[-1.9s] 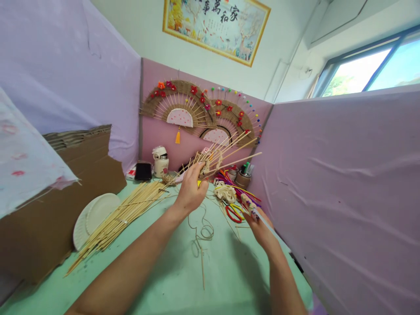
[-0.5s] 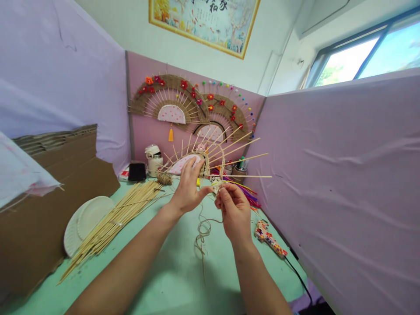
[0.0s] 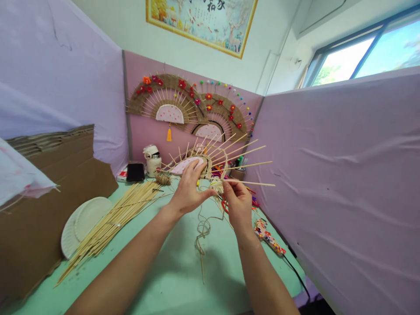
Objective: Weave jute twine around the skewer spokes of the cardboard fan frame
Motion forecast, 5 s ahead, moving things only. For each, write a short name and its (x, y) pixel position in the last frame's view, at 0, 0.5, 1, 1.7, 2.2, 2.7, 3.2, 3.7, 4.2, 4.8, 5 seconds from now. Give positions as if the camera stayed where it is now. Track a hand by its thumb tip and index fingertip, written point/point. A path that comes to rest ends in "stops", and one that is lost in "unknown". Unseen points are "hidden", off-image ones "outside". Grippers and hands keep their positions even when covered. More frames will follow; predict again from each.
cardboard fan frame with skewer spokes: (203, 164) (206, 166) (207, 168) (208, 167) (203, 164) (205, 168) (207, 168) (204, 167) (204, 166) (219, 176) (219, 178)
strand of jute twine: (203, 227) (205, 227) (205, 227) (205, 226) (213, 235) (222, 231) (219, 228) (225, 229) (225, 227) (218, 226) (217, 223)
left hand: (217, 193)/(207, 162) (220, 197)/(211, 170) (221, 197)/(213, 173) (222, 199)/(214, 172) (213, 197)/(208, 170) (211, 199)/(209, 174) (213, 200)/(210, 173) (210, 196)/(207, 171) (210, 196)/(207, 171) (223, 205)/(222, 181) (220, 197)/(218, 177)
right hand: (225, 182)/(224, 183) (226, 186)/(228, 193) (224, 189)/(225, 194) (226, 191)/(229, 196) (249, 204)/(254, 206) (264, 198)/(269, 199) (251, 193)/(255, 193) (280, 204)/(283, 201) (276, 199)/(280, 198) (238, 188)/(243, 186) (232, 190)/(236, 189)

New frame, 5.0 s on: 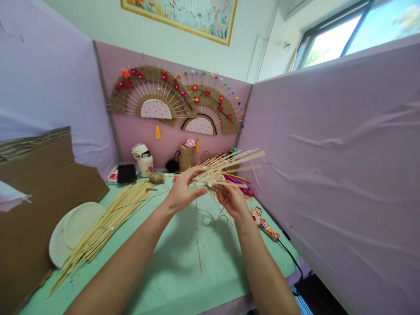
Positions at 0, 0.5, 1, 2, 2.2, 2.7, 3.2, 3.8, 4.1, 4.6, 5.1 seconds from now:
cardboard fan frame with skewer spokes: (207, 172) (188, 159) (200, 165) (211, 166) (211, 166) (211, 166) (210, 166) (212, 166) (214, 166) (212, 166) (209, 167)
strand of jute twine: (210, 216) (190, 210) (187, 215) (185, 209) stops
left hand: (209, 191)/(207, 171) (173, 161)/(184, 157) (166, 162)/(189, 159) (171, 157)/(170, 158) (171, 157)/(170, 158) (172, 157)/(169, 158) (171, 157)/(170, 159) (174, 164)/(157, 150) (160, 158)/(155, 152) (169, 156)/(171, 160) (172, 158)/(168, 164)
right hand: (223, 183)/(227, 181) (214, 181)/(217, 180) (205, 185)/(203, 186) (216, 184)/(216, 183) (216, 184)/(217, 183) (215, 185)/(215, 185) (215, 184)/(215, 185) (216, 183)/(218, 184) (217, 183)/(219, 184) (216, 183)/(218, 185) (214, 186)/(216, 184)

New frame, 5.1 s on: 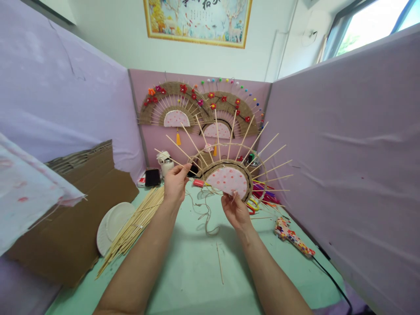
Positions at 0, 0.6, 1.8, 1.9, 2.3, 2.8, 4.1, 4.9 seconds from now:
left hand: (192, 163)/(188, 169) (190, 164)/(190, 166) (192, 166)/(189, 168) (192, 166)/(188, 168) (186, 166)/(191, 165) (192, 165)/(190, 169) (186, 162)/(188, 160) (203, 167)/(217, 178)

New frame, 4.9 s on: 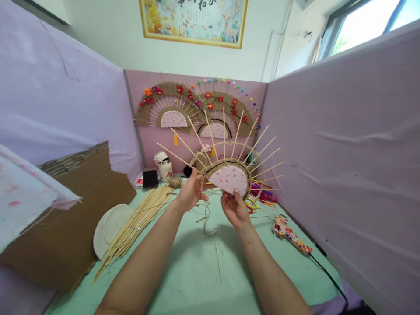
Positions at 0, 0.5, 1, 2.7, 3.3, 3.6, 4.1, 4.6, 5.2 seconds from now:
cardboard fan frame with skewer spokes: (229, 171) (231, 170) (219, 174) hidden (206, 173) (200, 177) (182, 189) (178, 188) (196, 197)
strand of jute twine: (206, 215) (209, 217) (209, 217) (209, 217) (213, 222) (214, 221) (208, 225) stops
left hand: (200, 168)/(214, 178) (205, 177)/(209, 179) (218, 183)/(215, 177) unknown
right hand: (234, 189)/(235, 187) (235, 188)/(236, 187) (227, 192)/(225, 190) (221, 202)/(219, 197) (220, 198)/(217, 205) (220, 200)/(220, 206) (221, 212)/(226, 217) (236, 203)/(238, 202) (229, 202)/(233, 196)

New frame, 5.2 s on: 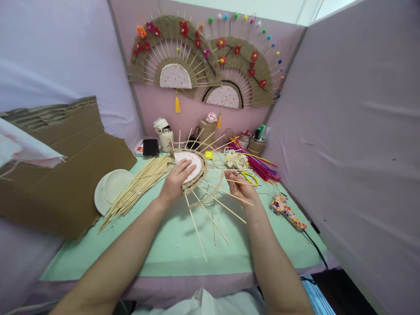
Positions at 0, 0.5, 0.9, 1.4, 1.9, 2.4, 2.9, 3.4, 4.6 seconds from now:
cardboard fan frame with skewer spokes: (196, 168) (205, 174) (205, 175) (195, 166) (187, 168) (181, 169) (188, 170) (193, 173) (182, 170)
left hand: (195, 181)/(196, 166) (198, 182)/(205, 173) (192, 176)/(202, 176) (188, 172)/(179, 155) (177, 168)/(183, 165) (172, 169)/(179, 166) (178, 171)/(186, 168) (183, 176)/(193, 172) (168, 172)/(176, 167)
right hand: (230, 176)/(235, 171) (233, 175)/(237, 173) (231, 177)/(236, 174) (231, 177)/(235, 172) (236, 173)/(237, 172) (240, 172)/(241, 170) (232, 174)/(237, 171) (229, 176)/(233, 171) (239, 174)/(239, 169)

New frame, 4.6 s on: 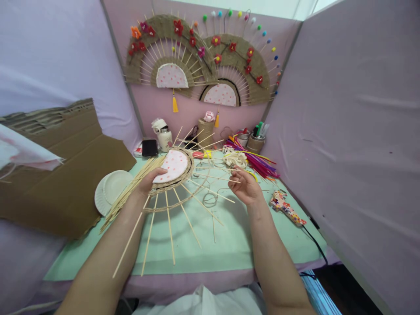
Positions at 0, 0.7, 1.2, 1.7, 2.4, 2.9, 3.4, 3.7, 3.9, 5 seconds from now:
cardboard fan frame with skewer spokes: (180, 170) (181, 173) (186, 176) (181, 175) (178, 176) (183, 181) (192, 189) (192, 187) (190, 184) (177, 173)
strand of jute twine: (211, 197) (218, 198) (213, 194) (214, 198) (219, 192) (224, 189) (221, 189) (221, 187) (218, 180) (207, 164)
left hand: (166, 172)/(175, 167) (168, 175)/(177, 171) (174, 179)/(185, 177) (168, 177)/(175, 175) (167, 178)/(175, 174) (170, 183)/(180, 180) (178, 188)/(193, 184) (180, 189)/(194, 183) (177, 187)/(192, 181) (165, 179)/(175, 177)
right hand: (236, 171)/(237, 167) (236, 169)/(241, 167) (233, 170)/(238, 167) (238, 168)/(241, 166) (243, 166)/(245, 165) (249, 166)/(253, 163) (233, 169)/(235, 169) (233, 167)/(235, 167) (224, 160)/(227, 160) (211, 136)/(217, 134)

